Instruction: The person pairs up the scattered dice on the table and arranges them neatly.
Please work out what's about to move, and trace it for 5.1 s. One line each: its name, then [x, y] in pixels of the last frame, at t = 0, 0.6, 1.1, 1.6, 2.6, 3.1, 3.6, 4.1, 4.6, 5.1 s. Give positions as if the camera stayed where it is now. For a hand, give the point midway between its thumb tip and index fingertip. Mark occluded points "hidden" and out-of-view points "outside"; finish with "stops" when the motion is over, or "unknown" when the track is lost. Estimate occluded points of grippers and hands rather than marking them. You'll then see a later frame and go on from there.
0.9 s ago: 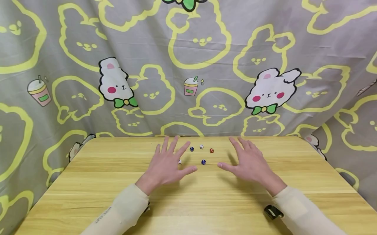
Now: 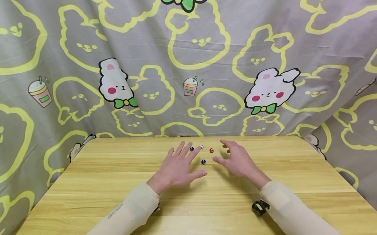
red die: [211, 150] [211, 150] [211, 150] [212, 150] [213, 153] [214, 158] [214, 164] [212, 170] [207, 177] [201, 185]
right hand: [219, 149] [217, 149] [214, 150] [212, 151] [214, 154] [215, 160] [215, 166] [213, 173] [209, 180] [203, 189]

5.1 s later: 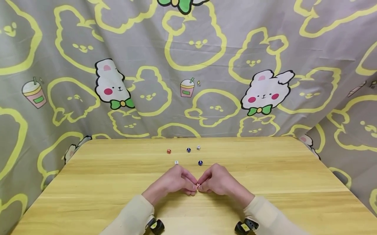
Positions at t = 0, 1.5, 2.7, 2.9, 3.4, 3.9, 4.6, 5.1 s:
left hand: [198, 188] [195, 195] stops
right hand: [200, 190] [200, 197] [199, 197] [199, 198] [200, 197] [199, 197] [203, 179] [202, 161]

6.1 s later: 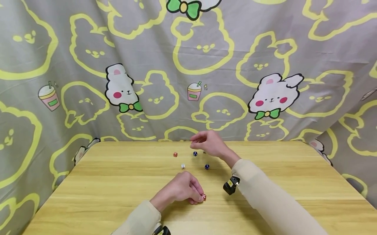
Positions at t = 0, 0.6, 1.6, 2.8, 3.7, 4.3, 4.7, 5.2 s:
red die: [175, 154] [175, 154] [175, 154] [175, 154] [176, 153] [179, 148] [183, 149] [188, 153]
right hand: [190, 144] [185, 147] [179, 152] [175, 156] [176, 156] [179, 151] [182, 151] [187, 155]

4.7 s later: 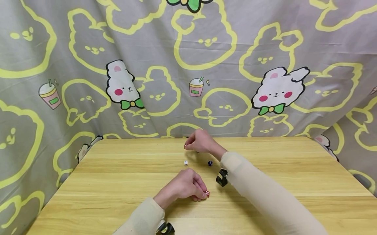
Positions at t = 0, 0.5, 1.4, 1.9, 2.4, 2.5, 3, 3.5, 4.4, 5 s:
red die: [185, 146] [190, 150] [203, 158] [207, 163] [210, 175] [211, 177] [211, 187] [210, 191] stops
right hand: [184, 148] [190, 152] [203, 160] [208, 166] [211, 178] [212, 181] [212, 190] [212, 195] stops

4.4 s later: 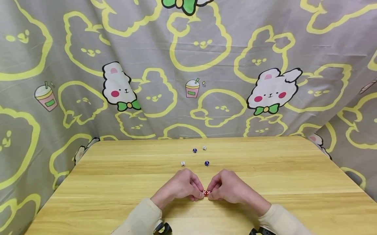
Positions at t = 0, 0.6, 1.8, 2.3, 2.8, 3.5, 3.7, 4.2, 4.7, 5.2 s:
left hand: [203, 197] [202, 197] [202, 197] [202, 197] [202, 196] [200, 186] [195, 178] [185, 164] [183, 167] [183, 166]

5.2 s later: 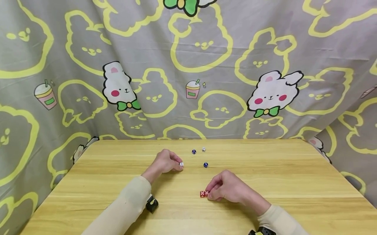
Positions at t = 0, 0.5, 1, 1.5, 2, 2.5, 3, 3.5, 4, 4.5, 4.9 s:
white die: [181, 164] [182, 164] [183, 166] [186, 170] [189, 173] [193, 178] [197, 181] [200, 183] stops
left hand: [182, 167] [182, 168] [184, 170] [186, 174] [190, 177] [194, 183] [197, 185] [200, 187] stops

